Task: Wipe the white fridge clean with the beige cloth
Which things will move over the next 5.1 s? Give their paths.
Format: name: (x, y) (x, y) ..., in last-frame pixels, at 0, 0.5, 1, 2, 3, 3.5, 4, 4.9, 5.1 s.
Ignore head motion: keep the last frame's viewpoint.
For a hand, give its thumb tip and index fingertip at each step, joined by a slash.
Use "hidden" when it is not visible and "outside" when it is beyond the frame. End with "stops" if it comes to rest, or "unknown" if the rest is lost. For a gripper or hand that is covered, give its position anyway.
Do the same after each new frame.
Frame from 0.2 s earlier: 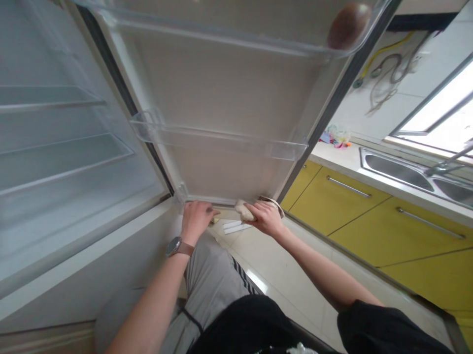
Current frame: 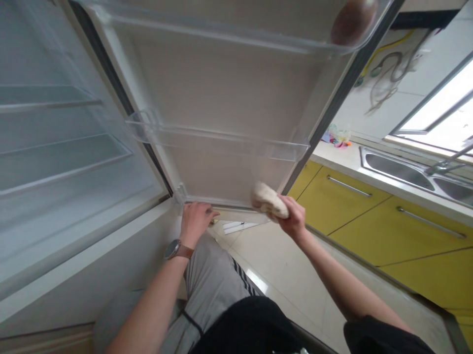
beige patterned cloth: (269, 202) (272, 210) (279, 225) (301, 215) (254, 228) (266, 204) (261, 206) (252, 208) (251, 210)
right hand: (272, 210)/(275, 197) (265, 222)/(271, 211) (285, 220)/(285, 214) (300, 224)/(307, 218) (261, 215)/(257, 209) (251, 215)/(254, 204) unknown

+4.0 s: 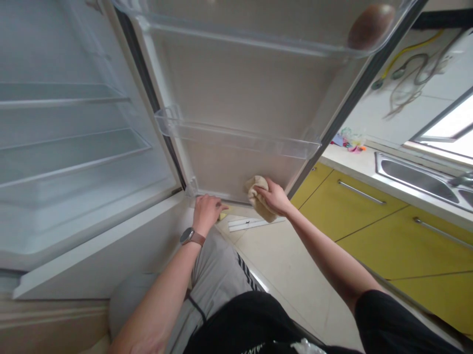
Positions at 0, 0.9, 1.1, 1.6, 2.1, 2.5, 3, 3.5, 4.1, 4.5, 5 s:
beige patterned cloth: (268, 204) (260, 206) (258, 208) (236, 201) (242, 200) (260, 172) (262, 166) (265, 165) (268, 164) (256, 185) (257, 189)
white fridge door with clear shelves: (242, 117) (243, 118) (242, 119) (243, 119) (244, 119) (244, 118) (246, 118) (246, 118) (246, 117) (249, 120) (251, 120)

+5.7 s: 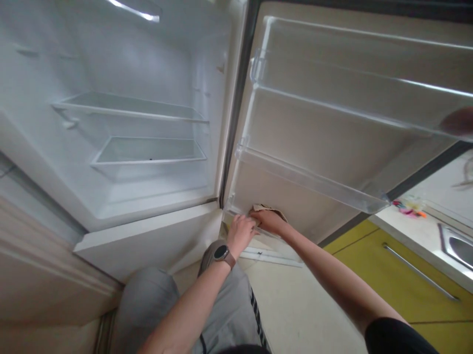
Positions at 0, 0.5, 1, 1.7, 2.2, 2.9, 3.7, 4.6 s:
beige patterned cloth: (266, 216) (239, 216) (265, 235) (279, 237) (263, 226) (242, 221) (243, 225) (244, 225)
white fridge door with clear shelves: (310, 152) (313, 155) (310, 156) (308, 159) (308, 160) (309, 166) (306, 173) (309, 173)
left hand: (259, 229)/(254, 232) (255, 232)/(252, 233) (254, 233)/(250, 235) (256, 230)/(252, 235) (258, 229)/(256, 232) (251, 233)/(248, 236) (242, 231)/(239, 235) (243, 232)/(242, 233)
right hand: (257, 224)/(251, 222) (238, 219)/(234, 214) (256, 234)/(250, 226) (273, 242)/(267, 235) (258, 230)/(253, 223) (236, 224)/(231, 217) stops

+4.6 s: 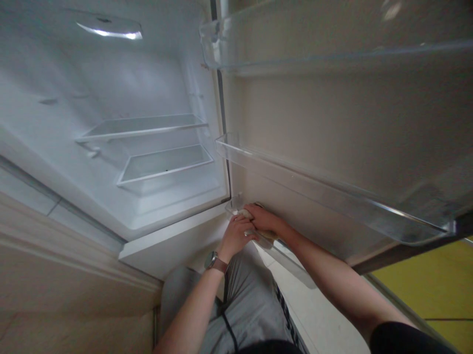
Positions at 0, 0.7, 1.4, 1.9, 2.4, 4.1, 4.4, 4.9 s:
beige patterned cloth: (257, 226) (246, 225) (229, 232) (233, 259) (189, 236) hidden (225, 200) (223, 203)
left hand: (256, 233)/(255, 236) (229, 225)/(237, 215) (218, 230)/(219, 224) (196, 243)/(224, 245) (183, 232)/(186, 227) unknown
right hand: (248, 223)/(243, 217) (247, 208)/(237, 202) (237, 222)/(235, 207) (239, 235)/(232, 218) (240, 225)/(241, 219) (243, 228)/(241, 228) stops

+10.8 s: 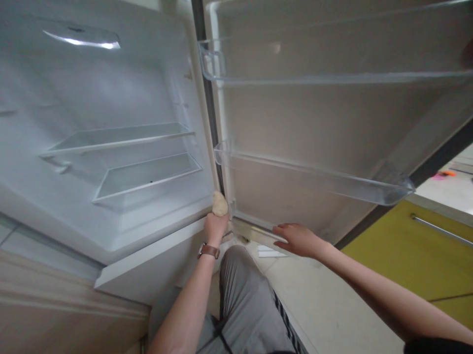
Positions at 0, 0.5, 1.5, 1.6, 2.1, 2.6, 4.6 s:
beige patterned cloth: (220, 208) (218, 222) (256, 244) (248, 240) (229, 233) (285, 266) hidden
white fridge door with clear shelves: (307, 150) (308, 149) (298, 150) (299, 152) (301, 155) (295, 153) (289, 151)
left hand: (228, 215)/(222, 217) (218, 220)/(221, 217) (243, 234)/(250, 232) (234, 232)/(242, 229) (219, 232)/(226, 226) (276, 255)/(284, 253) unknown
right hand: (276, 243)/(275, 237) (298, 250)/(309, 257) (305, 248)/(315, 265) (304, 249)/(314, 266) (304, 249)/(313, 266) (304, 254)/(310, 267) (304, 255)/(309, 268)

